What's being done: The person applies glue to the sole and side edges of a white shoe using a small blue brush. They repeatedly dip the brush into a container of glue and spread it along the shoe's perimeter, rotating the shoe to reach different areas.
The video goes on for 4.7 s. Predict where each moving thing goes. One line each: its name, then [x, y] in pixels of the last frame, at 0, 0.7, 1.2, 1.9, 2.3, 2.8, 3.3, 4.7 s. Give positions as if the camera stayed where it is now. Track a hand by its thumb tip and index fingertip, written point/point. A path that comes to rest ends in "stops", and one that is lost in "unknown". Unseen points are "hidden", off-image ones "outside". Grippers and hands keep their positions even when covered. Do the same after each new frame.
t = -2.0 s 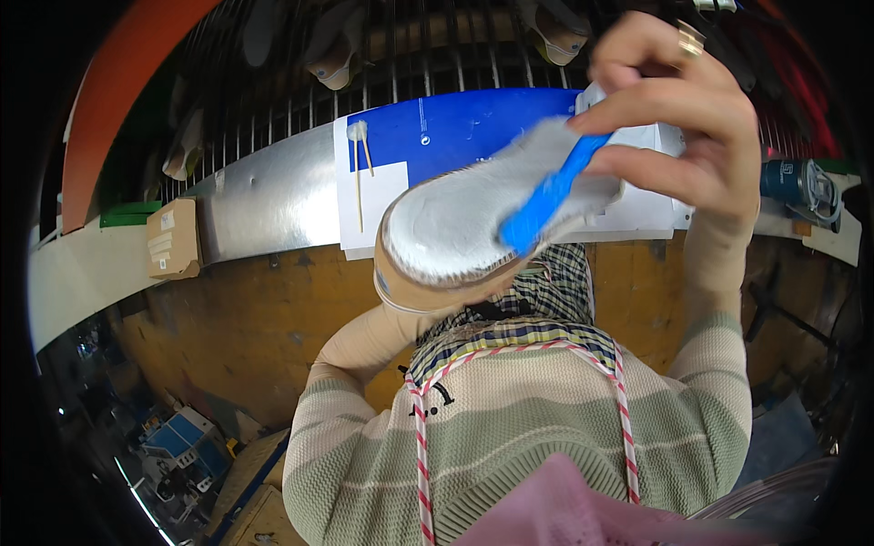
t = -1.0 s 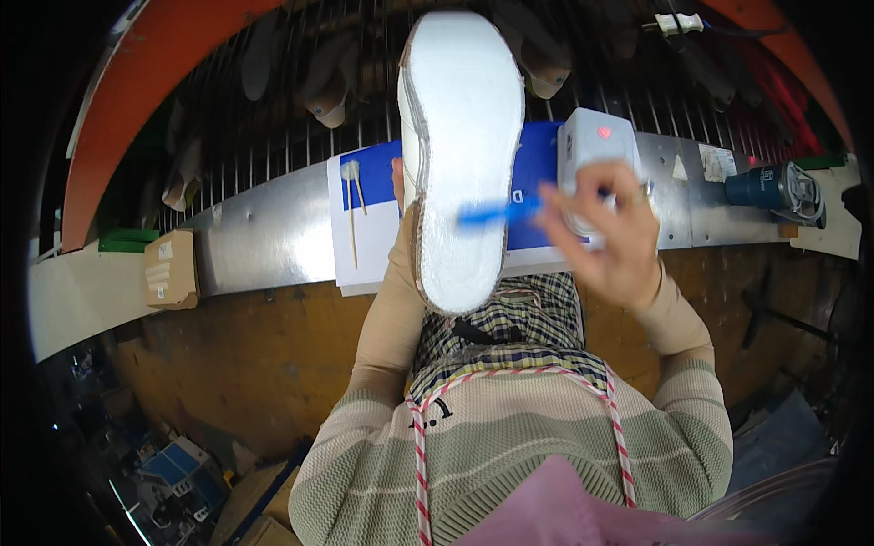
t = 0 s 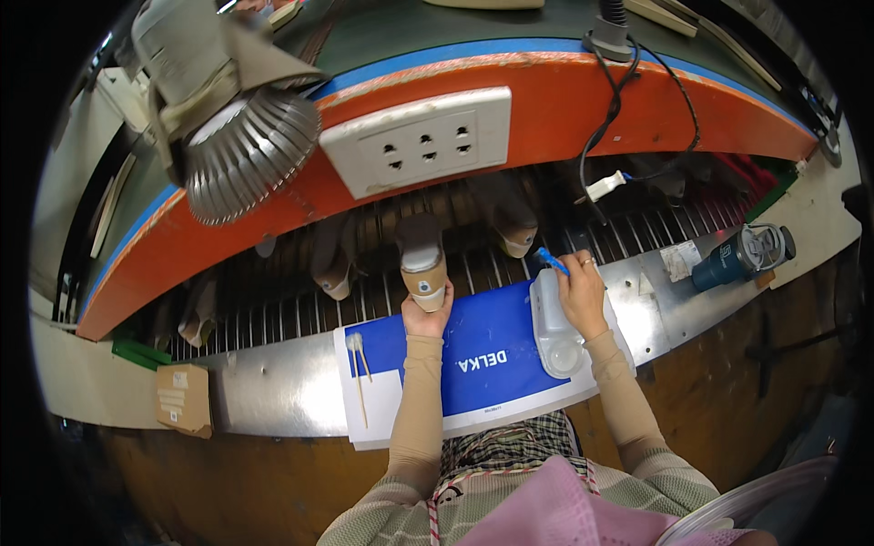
small blue glue brush: [556, 263] [555, 267] [549, 266] [553, 275] [552, 274] [553, 270] [544, 288] [602, 365]
white sneaker with tan trim: [422, 259] [434, 201] [434, 201] [446, 222] [434, 216] [426, 213] [407, 206] [407, 206]
white sneaker with tan trim, green last: [333, 259] [333, 259] [338, 242] [341, 273] [341, 273] [343, 271] [280, 330] [332, 348]
left hand: [413, 279]/[422, 262] [365, 219]/[344, 208] [375, 238]/[347, 212] [447, 203]/[424, 182] [433, 209]/[404, 188] [353, 250]/[323, 231] [244, 358]/[266, 285] [281, 442]/[307, 365]
right hand: [560, 266]/[562, 263] [557, 268]/[559, 266] [553, 269]/[556, 268] [558, 276]/[556, 271] [557, 275]/[556, 271] [557, 272]/[557, 269] [530, 295]/[530, 290] [599, 367]/[603, 361]

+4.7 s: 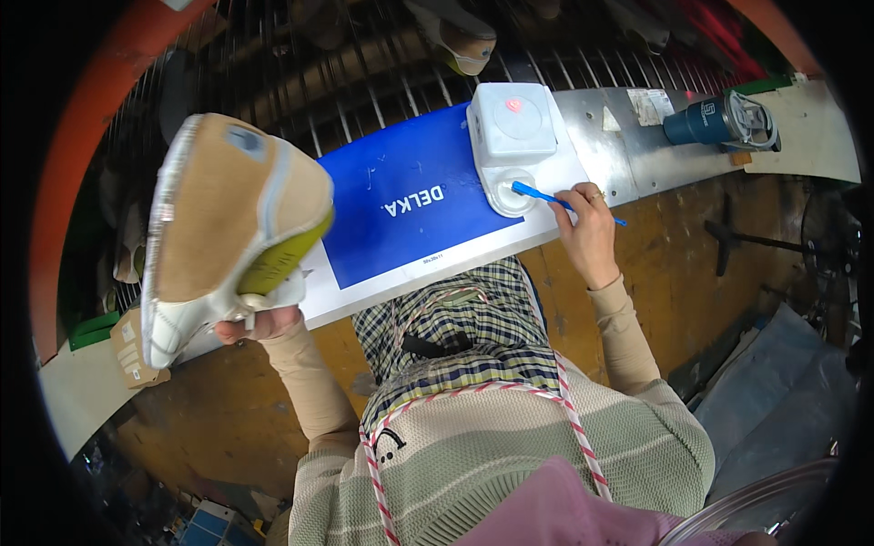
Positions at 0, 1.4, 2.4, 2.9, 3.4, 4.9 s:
small blue glue brush: [560, 202] [442, 88] [470, 111] [458, 150] [465, 106] [479, 150]
white sneaker with tan trim, green last: [225, 225] [361, 210] [350, 224] [321, 202] [344, 206] [332, 190]
left hand: [208, 359]/[206, 257] [365, 230]/[372, 224] [362, 232]/[369, 233] [349, 191]/[350, 163] [357, 204]/[370, 184] [354, 177]/[336, 142]
right hand: [556, 204]/[561, 198] [453, 113]/[457, 85] [492, 113]/[487, 76] [465, 177]/[462, 159] [477, 125]/[488, 100] [492, 194]/[493, 166]

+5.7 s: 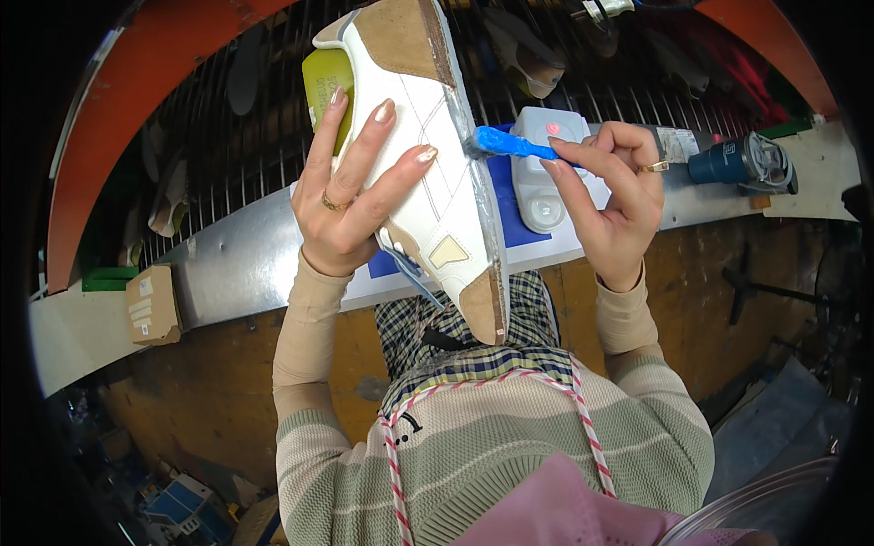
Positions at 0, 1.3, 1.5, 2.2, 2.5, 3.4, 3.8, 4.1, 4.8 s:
small blue glue brush: [533, 150] [540, 219] [536, 200] [523, 150] [539, 186] [540, 204] [542, 175] [541, 197] [521, 229]
white sneaker with tan trim, green last: [417, 164] [410, 145] [415, 146] [423, 164] [422, 163] [430, 217] [434, 209] [424, 206] [429, 228]
left hand: [420, 179]/[429, 151] [391, 148]/[381, 85] [389, 152]/[387, 90] [399, 166]/[406, 104] [392, 167]/[396, 100] [405, 264]/[416, 199] [399, 228]/[401, 157] [385, 225]/[388, 152] [403, 284]/[413, 232]
right hand: [549, 169]/[556, 144] [553, 237]/[559, 214] [554, 218]/[560, 195] [544, 168]/[549, 147] [556, 198]/[559, 172] [548, 205]/[554, 169] [551, 196]/[552, 170] [551, 210]/[552, 184] [535, 226]/[536, 197]

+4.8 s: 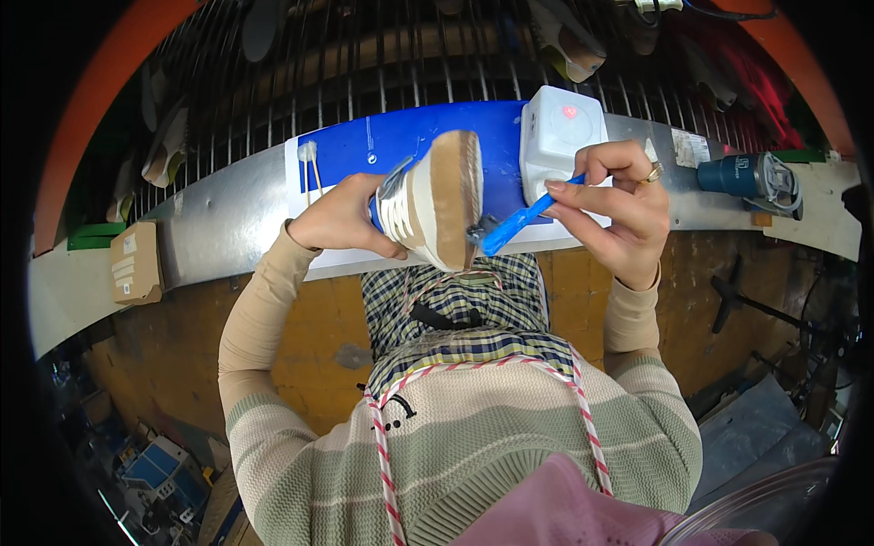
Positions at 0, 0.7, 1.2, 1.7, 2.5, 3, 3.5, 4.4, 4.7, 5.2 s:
small blue glue brush: [533, 213] [583, 205] [570, 212] [519, 113] [552, 64] [540, 98] [532, 134] [553, 131] [558, 180] [543, 130]
white sneaker with tan trim, green last: [430, 199] [369, 151] [358, 127] [449, 167] [452, 173] [449, 161] [450, 158] [457, 168] [447, 169] [452, 176]
left hand: [397, 256]/[412, 201] [375, 208]/[307, 129] [350, 147]/[313, 88] [427, 201]/[404, 112] [430, 241]/[400, 131] [421, 200]/[397, 104] [415, 158]/[390, 92] [418, 175]/[394, 103] [403, 156]/[388, 99] [411, 166]/[391, 106]
right hand: [547, 211]/[554, 182] [581, 209]/[587, 206] [574, 211]/[570, 216] [521, 139]/[531, 119] [569, 83]/[581, 61] [546, 124]/[550, 99] [540, 160]/[551, 139] [569, 146]/[579, 121] [564, 199]/[569, 177] [554, 151]/[571, 127]

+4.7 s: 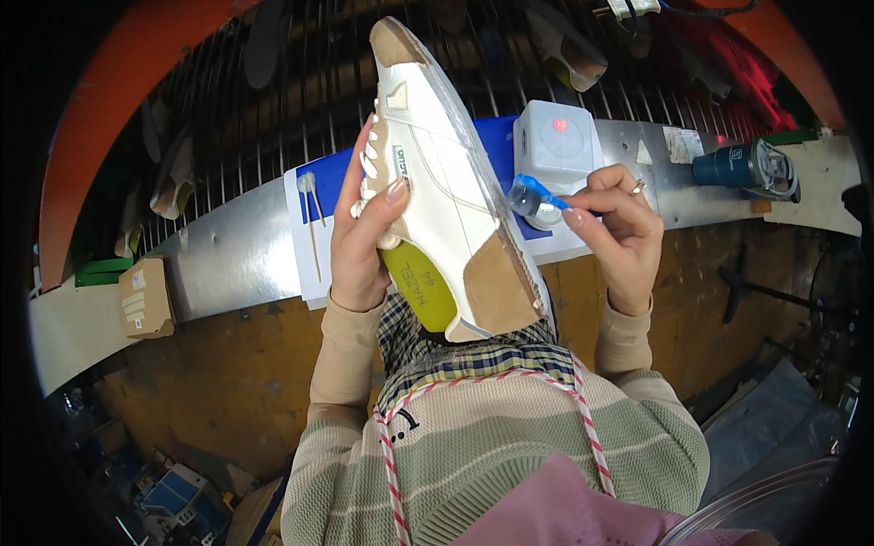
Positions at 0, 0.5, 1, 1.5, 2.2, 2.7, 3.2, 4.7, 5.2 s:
small blue glue brush: [552, 199] [533, 152] [537, 174] [566, 229] [527, 175] [555, 217] [525, 208] [498, 62] [464, 108]
white sneaker with tan trim, green last: [444, 198] [480, 217] [475, 198] [478, 196] [493, 199] [486, 221] [456, 258] [406, 216] [394, 213]
left hand: [400, 191]/[381, 131] [408, 200]/[385, 139] [393, 189]/[376, 133] [381, 173]/[382, 137] [387, 183]/[393, 150] [381, 184]/[421, 170] [434, 210]/[495, 210] [359, 183]/[411, 158] [358, 219]/[390, 196]
right hand: [559, 217]/[562, 196] [546, 172]/[559, 147] [557, 185]/[564, 160] [582, 239]/[586, 218] [554, 184]/[559, 163] [572, 218]/[575, 189] [548, 215]/[535, 170] [496, 80]/[507, 69] [480, 127]/[490, 117]

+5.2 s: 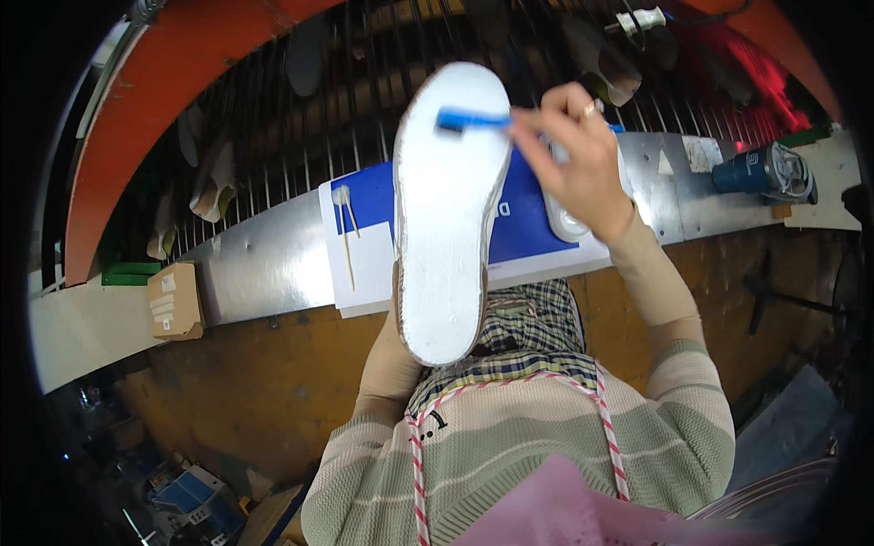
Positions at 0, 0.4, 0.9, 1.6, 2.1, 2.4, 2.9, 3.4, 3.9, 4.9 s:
small blue glue brush: [503, 121] [559, 105] [560, 112] [555, 118] [550, 122] [546, 124] [535, 118] [539, 113] [514, 129] [458, 193]
white sneaker with tan trim, green last: [448, 212] [384, 115] [384, 97] [393, 73] stops
white sneaker with tan trim: [305, 57] [305, 57] [305, 57] [305, 57] hidden hidden hidden [297, 109] [348, 221] [390, 203]
left hand: [399, 228]/[429, 206] [377, 124]/[409, 111] [374, 132]/[395, 111] [352, 120]/[385, 132] [288, 74]/[309, 62] [294, 69]/[312, 61] [287, 94]/[298, 88] [282, 133]/[299, 130] [274, 303]/[313, 292] [422, 275]/[394, 227]
right hand: [518, 138]/[527, 129] [566, 115]/[568, 106] [567, 115]/[566, 112] [563, 122]/[560, 117] [561, 130]/[559, 122] [556, 128]/[558, 124] [548, 126]/[551, 122] [557, 125]/[554, 116] [516, 144]/[506, 130] [442, 205]/[417, 189]

